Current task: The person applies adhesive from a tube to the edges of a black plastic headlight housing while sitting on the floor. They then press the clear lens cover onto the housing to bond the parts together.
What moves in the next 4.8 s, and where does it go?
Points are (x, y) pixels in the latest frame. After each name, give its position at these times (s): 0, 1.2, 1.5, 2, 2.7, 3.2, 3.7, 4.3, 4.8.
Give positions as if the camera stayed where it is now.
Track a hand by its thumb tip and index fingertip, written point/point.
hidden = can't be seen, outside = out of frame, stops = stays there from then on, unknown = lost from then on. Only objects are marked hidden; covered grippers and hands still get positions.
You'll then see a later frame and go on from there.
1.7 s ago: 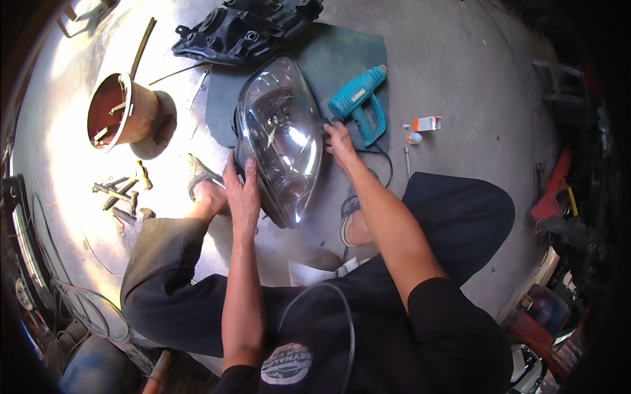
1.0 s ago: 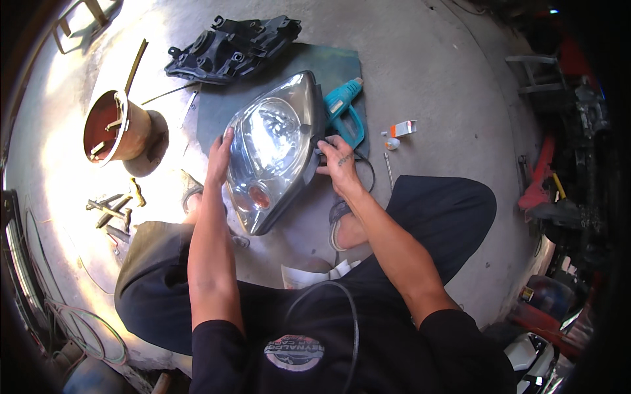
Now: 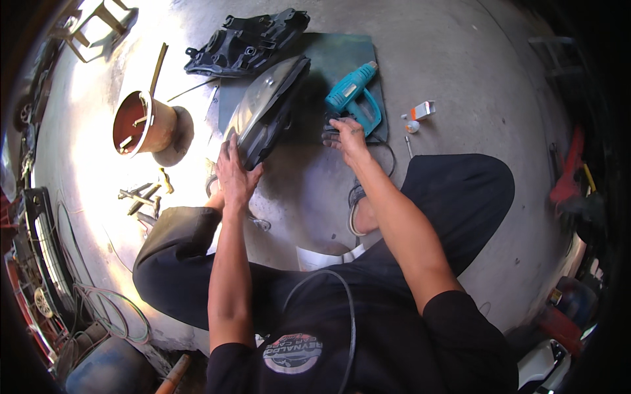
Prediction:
black headlight assembly with clear lens: (264, 113) (263, 117) (260, 116) (252, 113) (243, 113) (237, 110) (253, 113) (246, 110) (246, 111)
small black plastic mounting tab: (330, 130) (287, 108) (286, 100) (267, 103) (301, 106) (307, 95) (317, 83) (294, 80) (288, 78)
left hand: (260, 166)/(233, 135) (266, 161)/(229, 131) (263, 154)/(221, 125) (250, 157)/(216, 125) (224, 166)/(197, 137) (214, 153)/(192, 124) (219, 154)/(204, 120) (217, 124)/(198, 120) (207, 128)/(197, 124)
right hand: (328, 120)/(326, 120) (292, 108)/(287, 99) (287, 104)/(285, 89) (271, 104)/(269, 98) (300, 102)/(302, 97) (312, 90)/(309, 81) (321, 84)/(318, 79) (299, 77)/(297, 78) (292, 72)/(289, 75)

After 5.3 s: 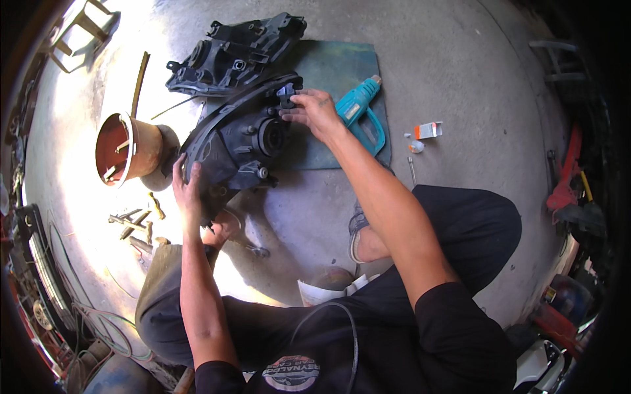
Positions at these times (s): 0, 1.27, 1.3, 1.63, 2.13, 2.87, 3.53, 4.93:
black headlight assembly with clear lens: (238, 140) (238, 146) (238, 146) (238, 142) (240, 142) (271, 162) (266, 154) (266, 218)
small black plastic mounting tab: (287, 97) (291, 98) (291, 98) (289, 90) (299, 91) (310, 110) (298, 112) (210, 201)
left hand: (195, 162)/(184, 154) (198, 168)/(186, 159) (198, 167)/(187, 159) (199, 164)/(186, 156) (216, 173)/(186, 159) (269, 222)/(222, 189) (261, 179)/(230, 160) (267, 224)/(253, 228)
right hand: (292, 97)/(289, 96) (288, 104)/(291, 93) (288, 103)/(290, 92) (286, 96)/(288, 85) (290, 98)/(296, 85) (298, 114)/(309, 95) (293, 119)/(291, 100) (212, 205)/(218, 198)

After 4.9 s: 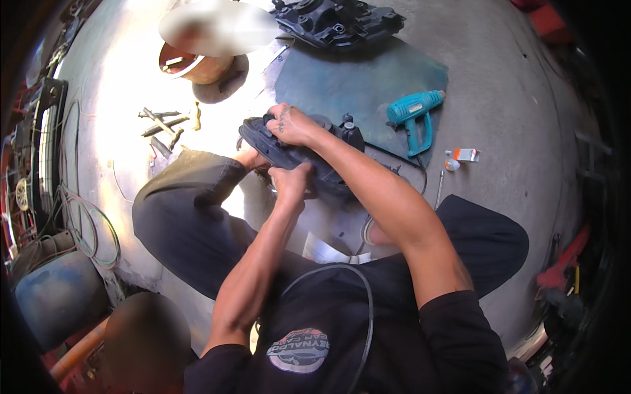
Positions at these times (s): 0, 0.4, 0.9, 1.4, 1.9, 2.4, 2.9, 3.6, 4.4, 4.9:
black headlight assembly with clear lens: (311, 158) (330, 163) (325, 166) (331, 169) (339, 172) (338, 170) (330, 168) (328, 166) stops
small black plastic mounting tab: (268, 119) (276, 141) (287, 133) (300, 136) (305, 145) (293, 151) (295, 152) (294, 147) stops
left hand: (310, 162)/(291, 165) (323, 161)/(319, 172) (306, 170)/(296, 174) (288, 164)/(260, 143) (309, 180)/(281, 153) (302, 175)/(281, 154) (301, 170)/(286, 153) (302, 166)/(286, 150) (302, 163)/(285, 148) (302, 161)/(285, 147)
right hand: (270, 122)/(275, 121) (278, 144)/(279, 142) (285, 137)/(286, 138) (299, 142)/(297, 137) (307, 152)/(306, 142) (301, 153)/(302, 150) (304, 152)/(308, 152) (302, 150)/(303, 149) (303, 147)/(304, 144) (304, 147)/(305, 143)

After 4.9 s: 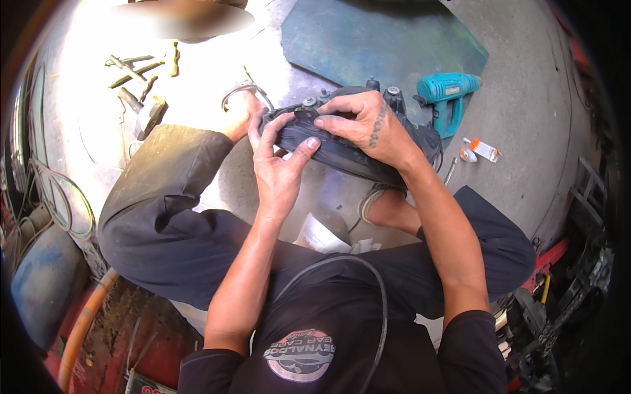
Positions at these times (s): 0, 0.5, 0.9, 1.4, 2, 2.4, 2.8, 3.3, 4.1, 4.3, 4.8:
small black plastic mounting tab: (307, 116) (304, 117) (304, 116) (293, 116) (292, 117) (297, 115) (300, 116) (301, 117) (301, 116) (300, 116) (294, 114)
left hand: (317, 142)/(293, 117) (314, 141)/(290, 116) (314, 140)/(291, 117) (301, 142)/(281, 121) (303, 142)/(282, 120) (310, 138)/(285, 115) (308, 140)/(288, 117) (312, 141)/(290, 116) (313, 142)/(291, 118) (312, 141)/(292, 119) (305, 139)/(286, 118)
right hand: (322, 125)/(323, 117) (321, 124)/(321, 116) (321, 123)/(320, 116) (310, 122)/(309, 120) (310, 124)/(308, 118) (314, 121)/(313, 112) (315, 123)/(315, 117) (317, 123)/(313, 117) (316, 126)/(315, 114) (316, 126)/(315, 115) (308, 121)/(312, 118)

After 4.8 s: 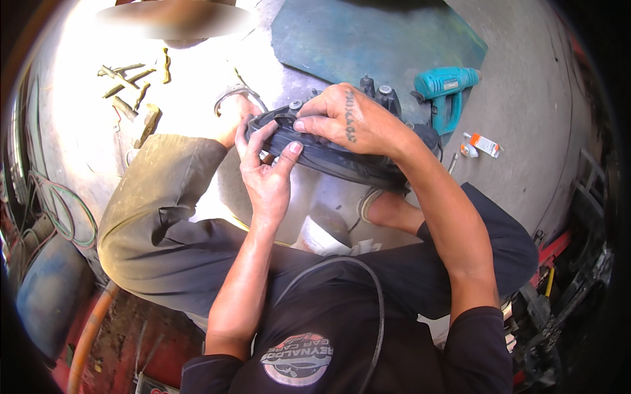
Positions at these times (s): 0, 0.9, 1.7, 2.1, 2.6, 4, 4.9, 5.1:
black headlight assembly with clear lens: (343, 153) (350, 148) (369, 133) (360, 128) (364, 130) (352, 140) stops
small black plastic mounting tab: (285, 120) (288, 115) (272, 95) (263, 99) (299, 92) (309, 91) stops
small white glue bottle: (468, 150) (468, 150) (468, 150) (470, 153) (499, 125) (332, 114) (332, 119) (332, 113)
left hand: (298, 144)/(278, 124) (297, 138)/(276, 118) (287, 121)/(268, 103) (287, 124)/(270, 105) (307, 119)/(283, 97) (318, 120)/(294, 94) unknown
right hand: (299, 127)/(305, 123) (314, 117)/(311, 114) (459, 160)/(469, 160) (461, 149)/(472, 149) (482, 122)/(493, 113) (365, 108)/(347, 91) (365, 114)/(357, 106) (364, 109)/(356, 101)

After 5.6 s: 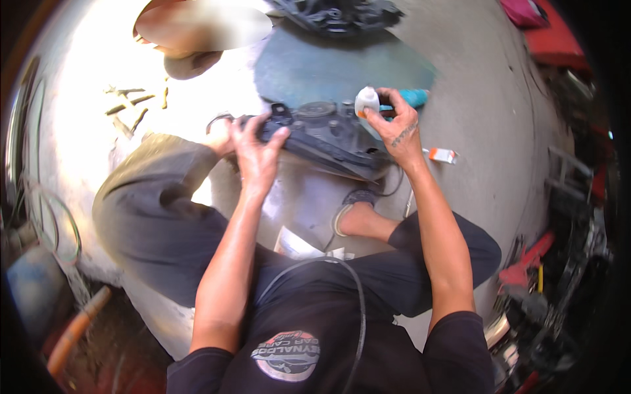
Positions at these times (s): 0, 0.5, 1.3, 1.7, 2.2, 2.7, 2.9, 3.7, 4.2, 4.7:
black headlight assembly with clear lens: (320, 141) (326, 144) (323, 146) (295, 126) (287, 128) (288, 135) (290, 136) (325, 142) (318, 145) (315, 144)
small black plastic mounting tab: (279, 111) (248, 113) (245, 113) (220, 105) (215, 103) (214, 103) (217, 104) (270, 106) (274, 103) (276, 103)
small white glue bottle: (367, 102) (420, 143) (419, 147) (419, 147) (419, 147) (419, 147) (419, 147) (419, 147) hidden hidden
left hand: (285, 132)/(267, 115) (263, 136)/(250, 122) (253, 125)/(239, 115) (234, 127)/(220, 115) (229, 136)/(217, 114) (224, 130)/(215, 114) (229, 138)/(221, 118) (279, 126)/(260, 111) (285, 126)/(265, 109) (284, 124)/(266, 108)
right hand: (365, 110)/(372, 96) (416, 143)/(424, 146) (461, 180)/(463, 178) (424, 222)/(427, 222) (419, 220)/(424, 213) (416, 219)/(418, 217) (418, 217)/(418, 219) (395, 106)/(387, 100) (282, 111)/(279, 103) (279, 112)/(274, 105)

